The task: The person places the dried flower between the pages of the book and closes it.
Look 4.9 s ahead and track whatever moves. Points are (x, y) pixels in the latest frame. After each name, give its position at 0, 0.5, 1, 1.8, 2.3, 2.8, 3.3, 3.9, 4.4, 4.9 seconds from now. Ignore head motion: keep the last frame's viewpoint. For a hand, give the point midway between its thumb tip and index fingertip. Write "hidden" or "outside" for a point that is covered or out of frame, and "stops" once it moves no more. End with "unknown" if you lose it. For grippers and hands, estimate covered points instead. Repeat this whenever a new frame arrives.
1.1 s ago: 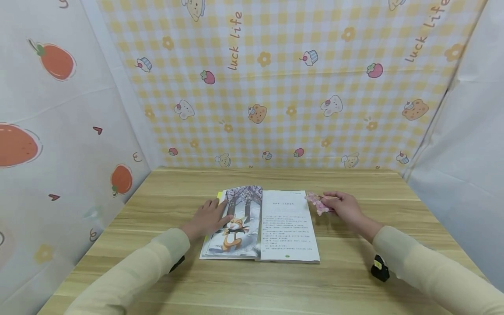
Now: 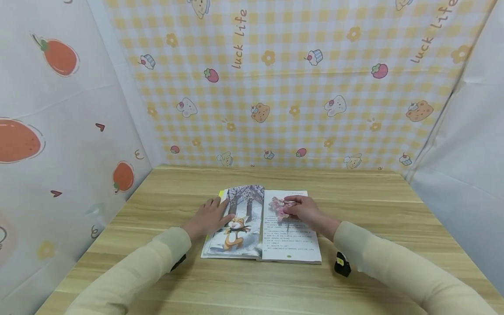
right hand: (282, 206) (274, 210) (272, 210) (294, 208) (303, 219) (305, 226) unknown

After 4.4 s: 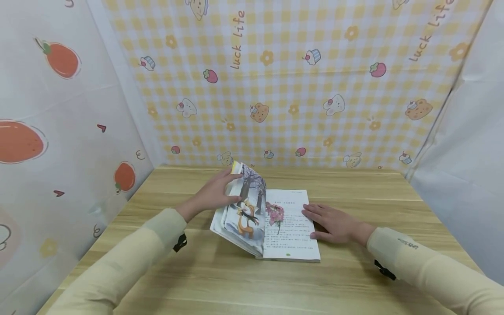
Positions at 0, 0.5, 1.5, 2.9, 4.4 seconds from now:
illustrated book with yellow cover: (265, 220) (271, 220) (286, 219) (287, 220) (286, 223)
left hand: (239, 187) (259, 184) (302, 191) (275, 227) (271, 231)
right hand: (305, 224) (304, 225) (305, 224) (296, 212) (301, 235)

